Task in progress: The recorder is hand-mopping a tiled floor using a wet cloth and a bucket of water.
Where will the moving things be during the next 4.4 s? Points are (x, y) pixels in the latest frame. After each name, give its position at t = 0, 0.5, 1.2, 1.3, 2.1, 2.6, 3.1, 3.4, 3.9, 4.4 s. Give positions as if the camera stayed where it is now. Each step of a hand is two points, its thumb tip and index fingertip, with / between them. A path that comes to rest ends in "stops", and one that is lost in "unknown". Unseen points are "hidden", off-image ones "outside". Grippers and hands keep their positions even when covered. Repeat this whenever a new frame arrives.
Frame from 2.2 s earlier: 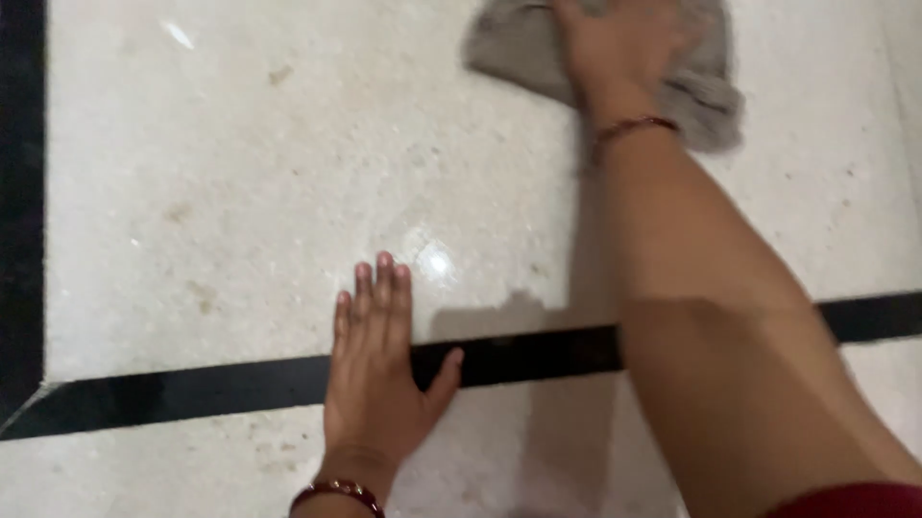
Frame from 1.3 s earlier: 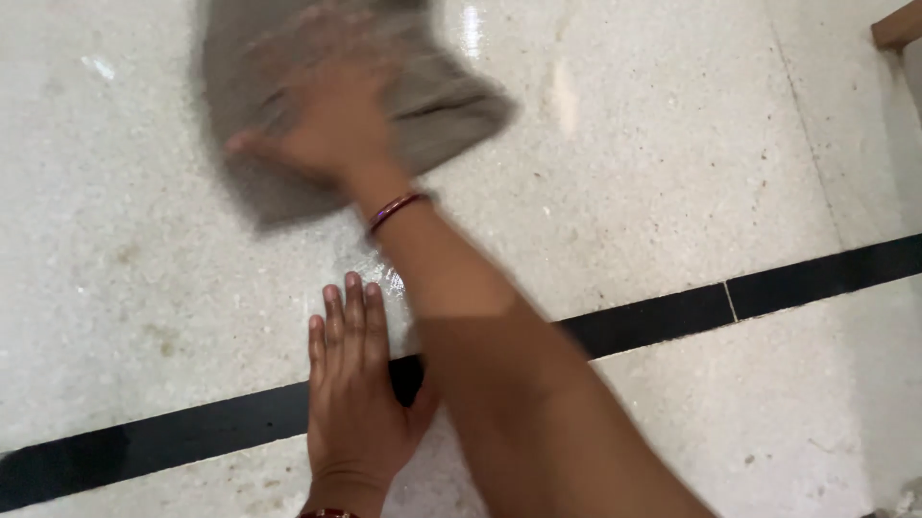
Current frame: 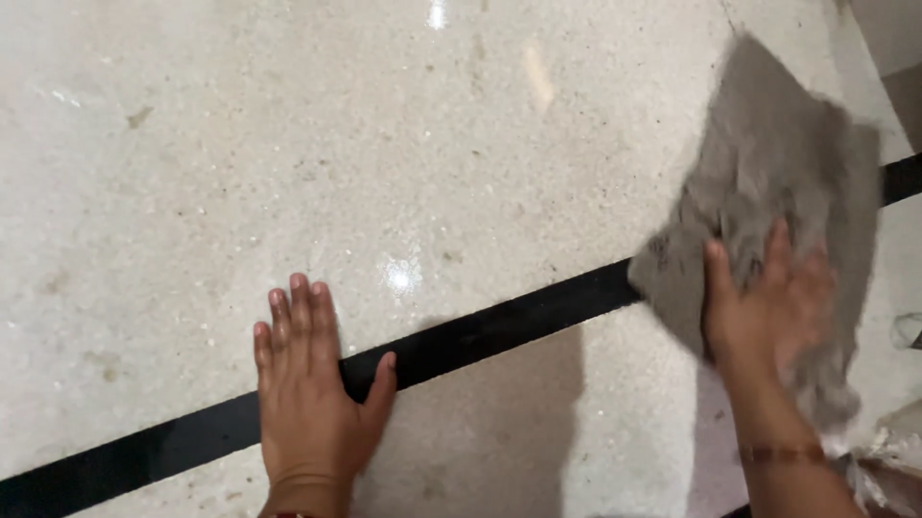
gray-brown mopping cloth: (771, 237) (476, 170) (539, 200) (486, 161) outside (48, 477) outside outside outside (709, 15)
left hand: (388, 359)/(312, 287) (394, 370)/(314, 298) (392, 364)/(305, 299) (393, 361)/(301, 297) outside (11, 499)/outside outside outside outside outside
right hand: (704, 237)/(783, 213) (384, 238)/(405, 148) (458, 237)/(505, 127) (387, 193)/(416, 80) outside outside outside outside outside (665, 30)/outside

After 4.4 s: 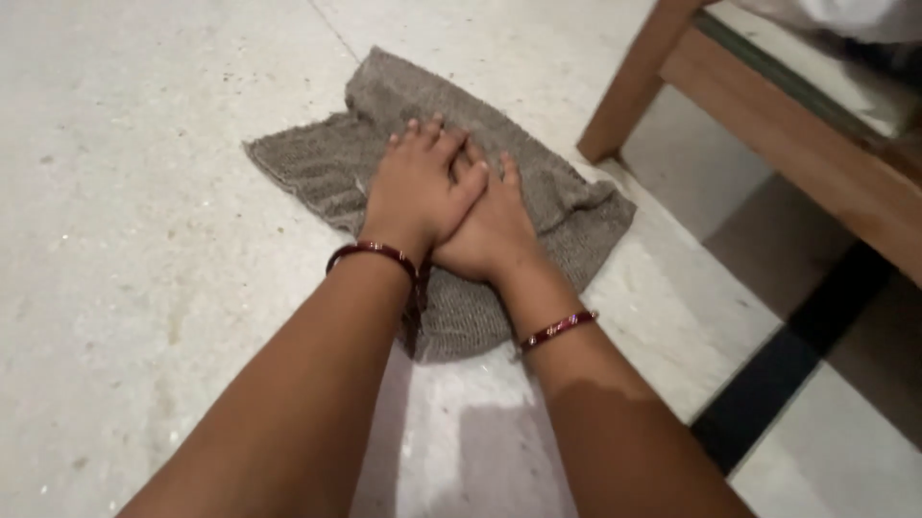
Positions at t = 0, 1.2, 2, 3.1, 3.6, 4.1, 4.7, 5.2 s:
gray-brown mopping cloth: (447, 199) (481, 231) (341, 327) outside outside outside outside outside
left hand: (479, 163)/(459, 128) (494, 215)/(480, 177) (344, 283)/(331, 244) outside outside outside outside outside
right hand: (395, 232)/(422, 140) (428, 274)/(442, 189) (292, 380)/(294, 272) outside outside outside outside outside

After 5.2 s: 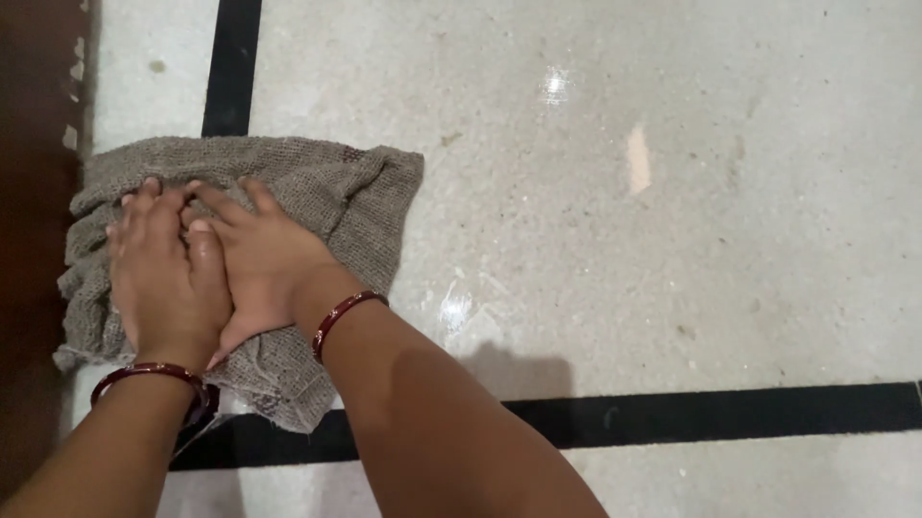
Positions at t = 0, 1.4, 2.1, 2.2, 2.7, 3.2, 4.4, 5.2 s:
gray-brown mopping cloth: (242, 266) (593, 188) (855, 202) (887, 217) outside outside outside outside
left hand: (206, 231)/(193, 194) (617, 144)/(606, 102) (905, 173)/(896, 136) outside outside outside outside outside
right hand: (213, 376)/(183, 243) (548, 249)/(576, 136) (801, 225)/(855, 154) (833, 242)/(886, 177) outside outside (831, 460)/(913, 382) outside

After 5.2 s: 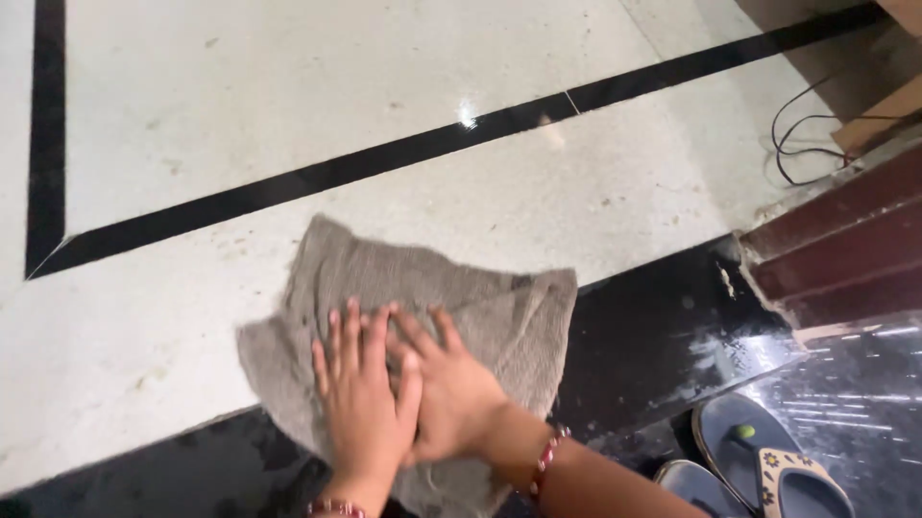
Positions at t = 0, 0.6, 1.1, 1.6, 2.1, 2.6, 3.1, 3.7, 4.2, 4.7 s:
gray-brown mopping cloth: (411, 367) (354, 215) (317, 199) (293, 399) (297, 318) (100, 471) (214, 495) (512, 334) (610, 199) (673, 256)
left hand: (414, 357)/(383, 305) (361, 183)/(343, 143) (322, 187)/(302, 145) (311, 430)/(258, 359) (299, 323)/(284, 256) (68, 497)/(20, 446) outside/(201, 482) (556, 404)/(494, 280) (634, 273)/(612, 138) (700, 354)/(714, 213)
right hand: (383, 451)/(363, 346) (342, 273)/(323, 192) (290, 272)/(275, 184) (289, 501)/(245, 423) (240, 369)/(240, 287) outside/(31, 501) outside (523, 403)/(480, 333) (582, 248)/(579, 184) (660, 305)/(670, 252)

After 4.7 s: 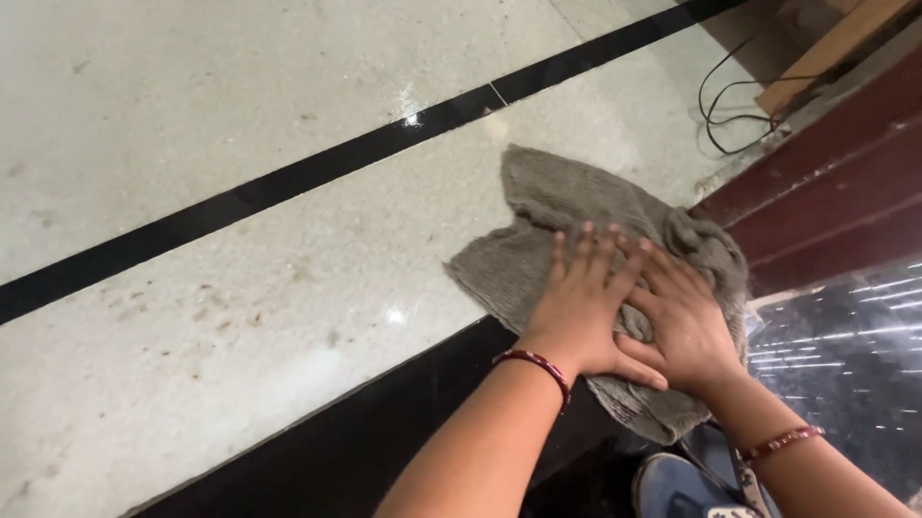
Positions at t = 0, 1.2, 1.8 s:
gray-brown mopping cloth: (612, 285) outside (442, 405)
left hand: (656, 390)/(643, 236) outside/(325, 496) outside/(366, 491)
right hand: (608, 337)/(609, 278) outside (392, 450)/(398, 323)

